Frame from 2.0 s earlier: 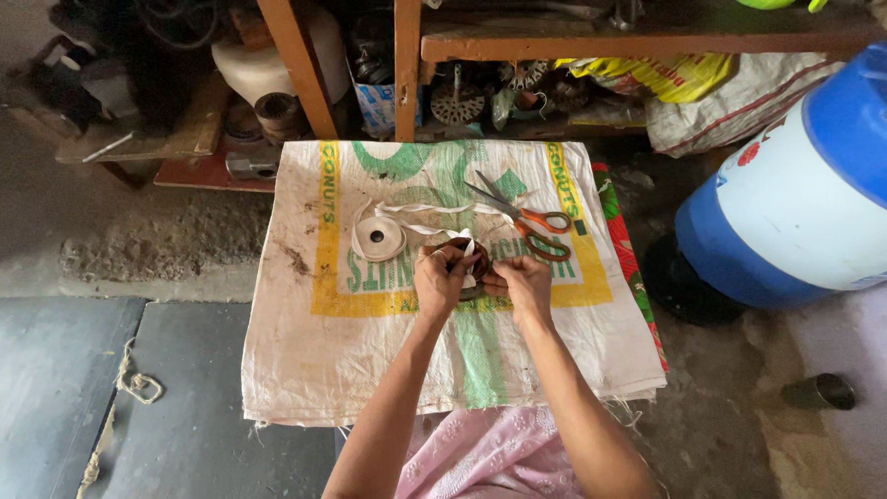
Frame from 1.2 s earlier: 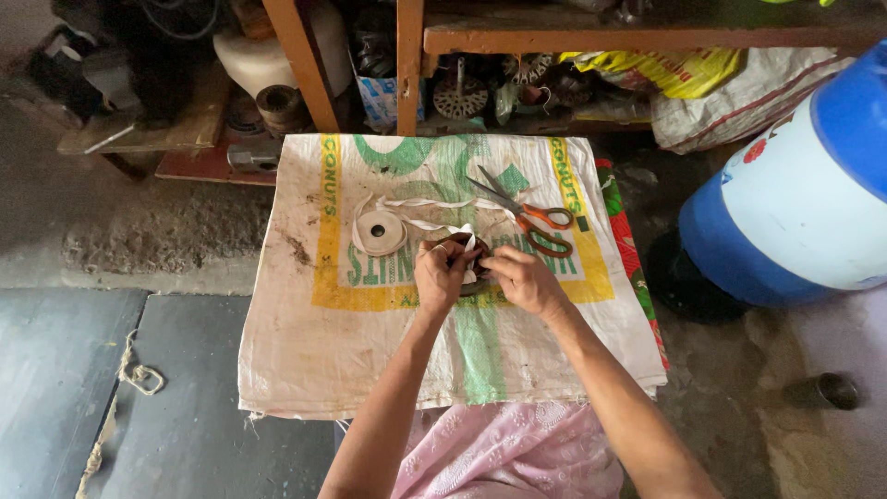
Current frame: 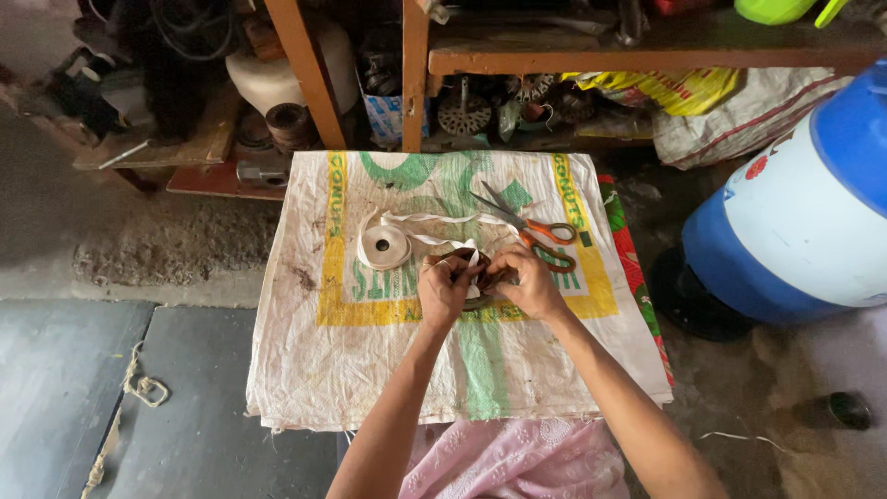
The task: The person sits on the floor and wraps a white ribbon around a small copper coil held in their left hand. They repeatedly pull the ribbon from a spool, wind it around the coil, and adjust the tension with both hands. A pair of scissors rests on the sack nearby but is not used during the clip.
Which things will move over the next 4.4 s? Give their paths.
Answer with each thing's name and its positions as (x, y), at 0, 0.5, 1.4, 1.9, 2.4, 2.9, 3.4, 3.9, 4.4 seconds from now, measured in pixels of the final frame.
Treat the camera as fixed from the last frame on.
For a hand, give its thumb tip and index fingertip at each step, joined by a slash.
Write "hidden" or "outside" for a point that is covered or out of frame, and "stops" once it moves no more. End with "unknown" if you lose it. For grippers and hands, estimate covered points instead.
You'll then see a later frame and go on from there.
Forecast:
right hand: (495, 286)/(493, 270) (498, 276)/(497, 275) (496, 271)/(495, 270) (488, 276)/(491, 266) (489, 279)/(486, 275) (488, 286)/(488, 283) (485, 290)/(487, 278) (481, 297)/(485, 294) (479, 291)/(484, 297)

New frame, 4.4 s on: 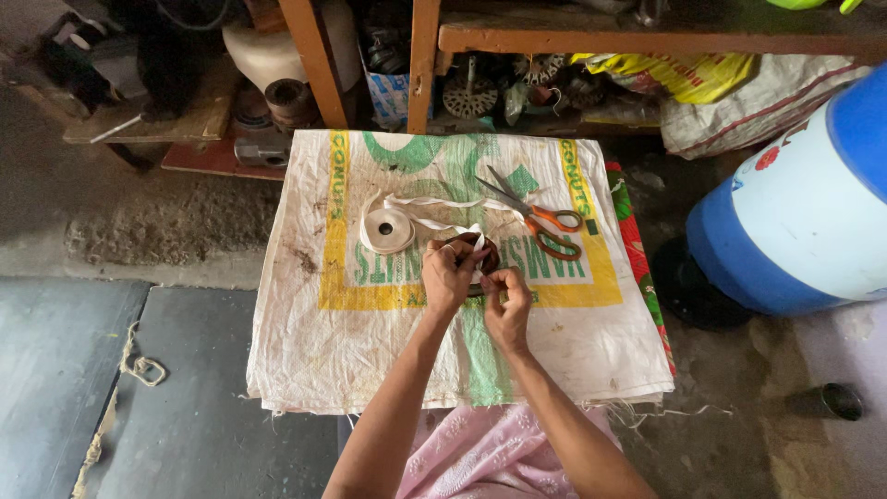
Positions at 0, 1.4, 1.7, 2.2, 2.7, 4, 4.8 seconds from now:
left hand: (482, 253)/(473, 249) (482, 245)/(477, 249) (482, 243)/(477, 248) (481, 245)/(477, 249) (479, 242)/(476, 246) (479, 285)/(473, 256) (476, 278)/(474, 262)
right hand: (484, 278)/(490, 284) (489, 268)/(499, 279) (496, 271)/(497, 257) (491, 281)/(489, 264) (493, 266)/(498, 248) (474, 246)/(485, 251) (472, 245)/(488, 256)

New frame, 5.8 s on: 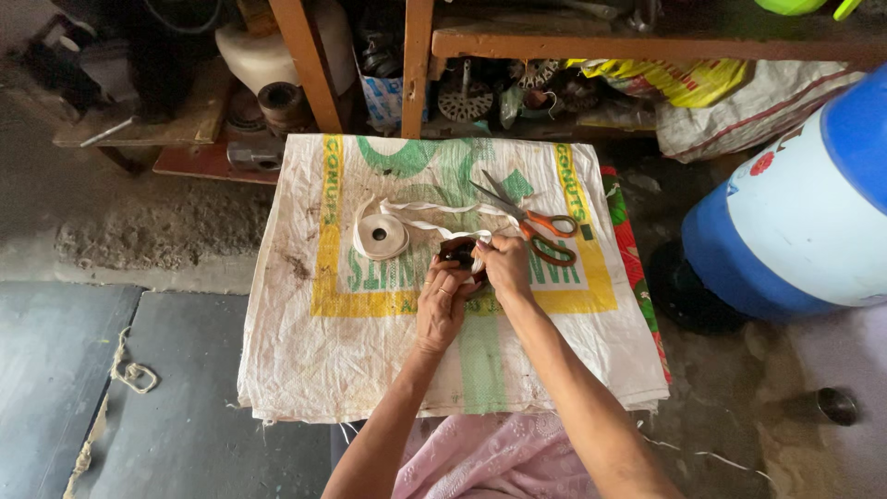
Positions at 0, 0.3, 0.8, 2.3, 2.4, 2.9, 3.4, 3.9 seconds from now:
right hand: (476, 243)/(475, 253) (475, 242)/(474, 252) (467, 247)/(470, 246) (469, 240)/(471, 237) (468, 240)/(471, 237) (468, 240)/(472, 238) (467, 249)/(472, 243) (477, 265)/(476, 262)

